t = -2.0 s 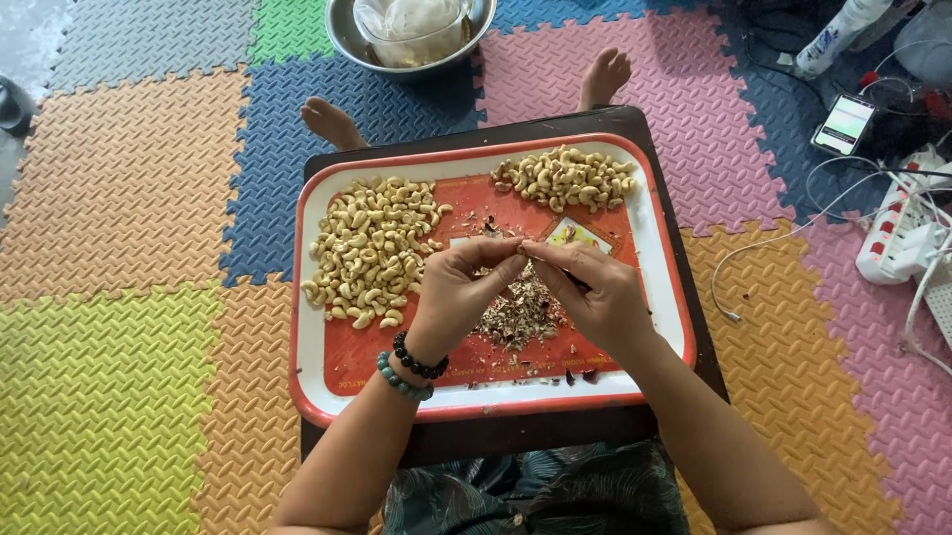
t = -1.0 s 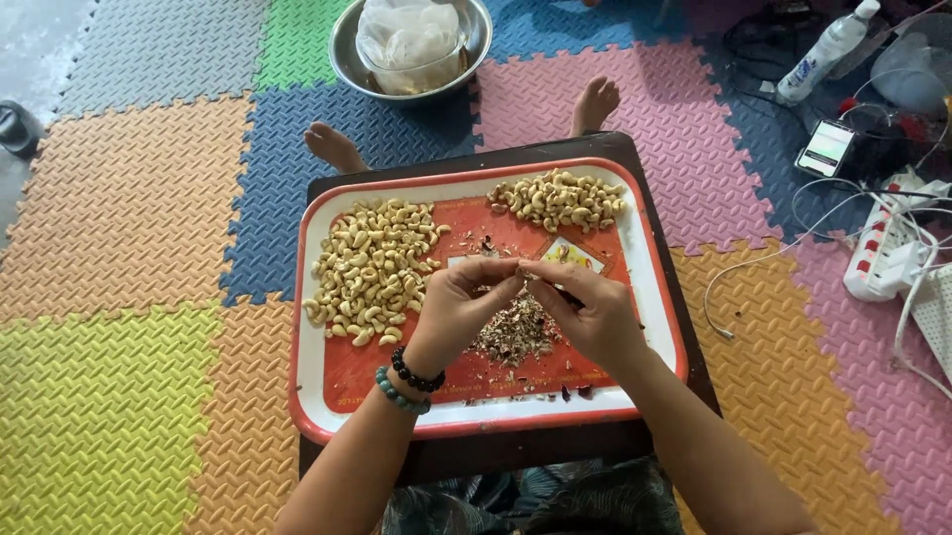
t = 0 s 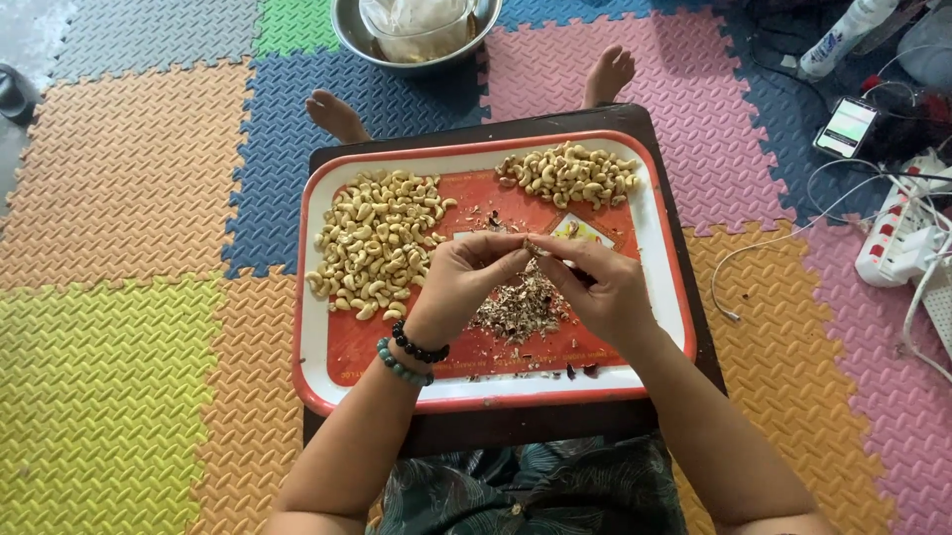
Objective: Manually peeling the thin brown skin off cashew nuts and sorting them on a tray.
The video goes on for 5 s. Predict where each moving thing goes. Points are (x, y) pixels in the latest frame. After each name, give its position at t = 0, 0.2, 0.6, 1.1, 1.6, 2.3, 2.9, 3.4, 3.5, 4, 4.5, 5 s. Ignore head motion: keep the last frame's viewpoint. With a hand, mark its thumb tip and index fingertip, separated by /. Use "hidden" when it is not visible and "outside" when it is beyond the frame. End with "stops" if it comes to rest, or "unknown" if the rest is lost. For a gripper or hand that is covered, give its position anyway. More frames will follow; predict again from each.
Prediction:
small black-handled knife: (586, 275) (593, 274) (585, 273) (584, 274) (590, 275) (584, 277) (594, 268) (594, 281) (600, 279) (611, 240) (611, 227) (593, 259)
left hand: (524, 257)/(523, 241) (523, 258)/(525, 245) (522, 254)/(525, 241) (516, 242)/(520, 234) (522, 253)/(525, 243) (531, 261)/(525, 241) (526, 254)/(520, 240) (480, 250)/(482, 241) (482, 263)/(476, 254) (497, 256)/(507, 248) (522, 239)/(526, 236) (538, 251)/(539, 229)
right hand: (543, 260)/(537, 238) (540, 258)/(532, 242) (546, 253)/(535, 237) (537, 255)/(533, 232) (541, 254)/(532, 241) (540, 256)/(533, 236) (557, 243)/(545, 231) (531, 272)/(515, 223) (547, 266)/(534, 219) (581, 249)/(583, 194) (583, 233)/(586, 190) (547, 264)/(557, 205)

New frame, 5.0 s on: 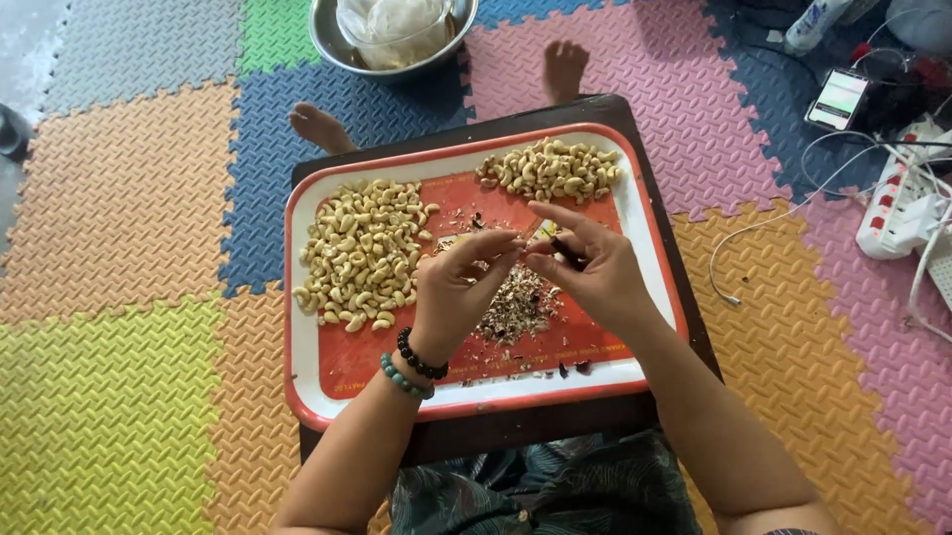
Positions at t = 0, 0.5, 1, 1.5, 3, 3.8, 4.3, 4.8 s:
small black-handled knife: (573, 257) (578, 257) (573, 269) (573, 270) (573, 271) (591, 242) (579, 266) (573, 273)
cashew nut: hidden hidden hidden hidden hidden (560, 246) (536, 244) (522, 250)
right hand: (527, 266)/(533, 205) (549, 243)/(531, 218) (530, 255)/(519, 232) (526, 258)/(517, 240) (528, 258)/(520, 242) (563, 252)/(553, 210) (539, 252)/(526, 223) (526, 268)/(520, 241)

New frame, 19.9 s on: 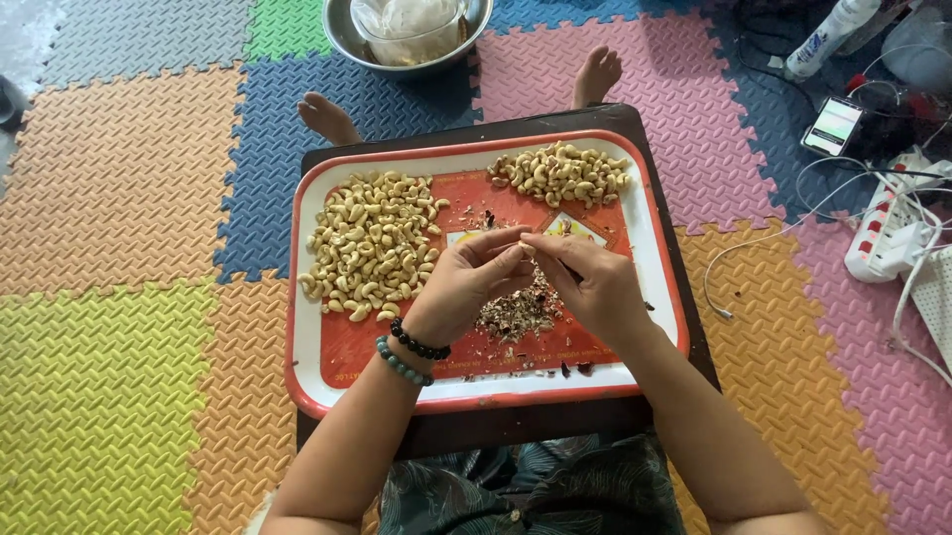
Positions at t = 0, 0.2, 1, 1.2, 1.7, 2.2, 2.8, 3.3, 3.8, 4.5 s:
right hand: (537, 252)/(528, 237) (546, 252)/(524, 226) (537, 253)/(530, 237) (534, 256)/(532, 243) (542, 254)/(534, 234) (540, 256)/(535, 238) (537, 255)/(529, 236) (536, 255)/(526, 243) (538, 253)/(528, 242) (549, 248)/(540, 222)

